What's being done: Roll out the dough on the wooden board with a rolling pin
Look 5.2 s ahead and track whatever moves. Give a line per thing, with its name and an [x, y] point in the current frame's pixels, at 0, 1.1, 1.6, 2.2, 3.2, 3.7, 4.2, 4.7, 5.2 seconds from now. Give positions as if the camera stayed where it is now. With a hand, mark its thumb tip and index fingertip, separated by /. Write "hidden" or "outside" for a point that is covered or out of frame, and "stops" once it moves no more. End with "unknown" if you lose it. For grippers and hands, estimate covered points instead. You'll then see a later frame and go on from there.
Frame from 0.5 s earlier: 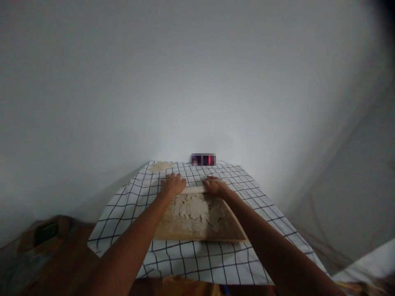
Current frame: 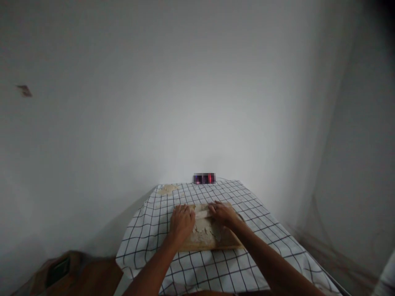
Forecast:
light wooden rolling pin: [201, 215] [212, 227] [215, 218] [213, 217] [216, 234] [216, 234] [217, 235] [217, 234] [217, 239]
left hand: [192, 211]/[192, 209] [205, 234]/[208, 224] [209, 208]/[208, 205] [204, 207]/[204, 203] [204, 231]/[208, 229] [202, 226]/[204, 217] [203, 227]/[206, 216] [202, 226]/[204, 216] [203, 232]/[206, 223]
right hand: [210, 209]/[208, 211] [225, 234]/[222, 227] [223, 205]/[222, 209] [222, 207]/[219, 204] [228, 225]/[225, 224] [230, 227]/[227, 230] [231, 228]/[227, 230] [232, 230]/[227, 227] [230, 245]/[228, 237]

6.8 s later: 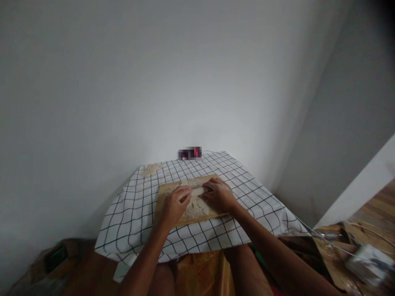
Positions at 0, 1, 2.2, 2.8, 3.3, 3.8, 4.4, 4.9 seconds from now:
light wooden rolling pin: [196, 192] [196, 192] [197, 192] [198, 192] [197, 192] [197, 192] [197, 182] [200, 177]
right hand: [202, 194]/[202, 188] [202, 195]/[202, 189] [203, 195]/[202, 188] [202, 195]/[202, 188] [202, 195]/[203, 188] [203, 195]/[203, 189] [208, 187]/[209, 183] [210, 183]/[212, 183]

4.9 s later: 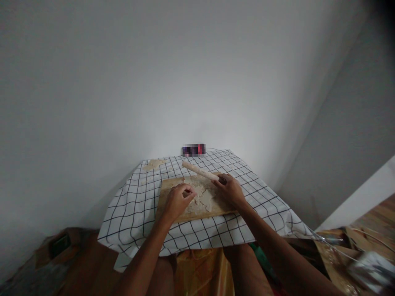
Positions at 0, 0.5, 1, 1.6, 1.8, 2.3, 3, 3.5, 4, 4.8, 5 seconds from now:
left hand: [194, 193]/[195, 195] [186, 195]/[199, 194] [186, 198]/[198, 200] [190, 192]/[195, 193] [191, 192]/[195, 192] [192, 191]/[192, 195] [188, 197]/[202, 193] [198, 198]/[201, 186] [196, 197]/[200, 188] [192, 199]/[195, 200] [192, 199]/[195, 201]

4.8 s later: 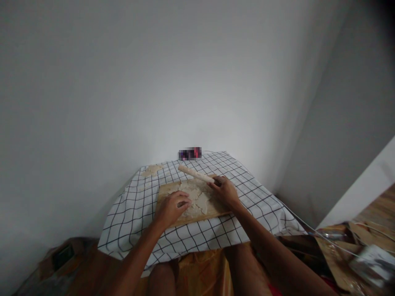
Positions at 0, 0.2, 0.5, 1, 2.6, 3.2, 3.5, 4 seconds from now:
light wooden rolling pin: [201, 176] [200, 176] [200, 176] [199, 176] [196, 179] [188, 200] [187, 197] [189, 204]
right hand: [209, 183]/[211, 183] [209, 183]/[211, 183] [209, 183]/[211, 182] [209, 183]/[212, 184] [206, 184]/[208, 184] [198, 191]/[195, 191] [198, 186]/[198, 189] [200, 196]/[199, 198]

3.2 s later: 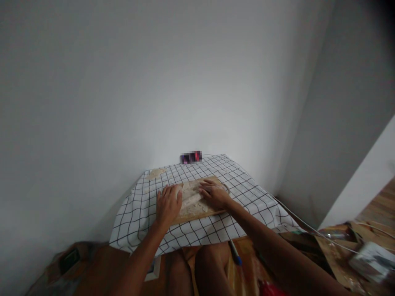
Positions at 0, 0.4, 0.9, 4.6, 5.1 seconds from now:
light wooden rolling pin: [191, 200] [189, 197] [192, 204] [191, 190] [191, 193]

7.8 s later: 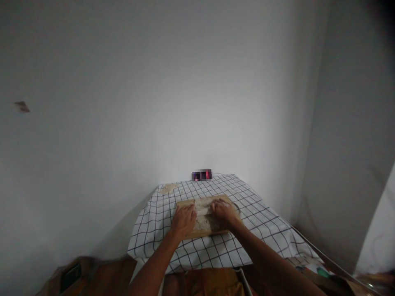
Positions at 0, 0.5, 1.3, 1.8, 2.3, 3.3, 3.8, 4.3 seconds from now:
left hand: [194, 212]/[196, 206] [194, 210]/[194, 202] [196, 204]/[196, 198] [195, 206]/[194, 201] [196, 208]/[196, 203] [195, 212]/[195, 207] [195, 203]/[196, 201] [193, 203]/[195, 201]
right hand: [214, 210]/[211, 211] [214, 211]/[212, 210] [212, 201]/[211, 203] [212, 203]/[212, 206] [214, 206]/[212, 207] [216, 212]/[213, 211] unknown

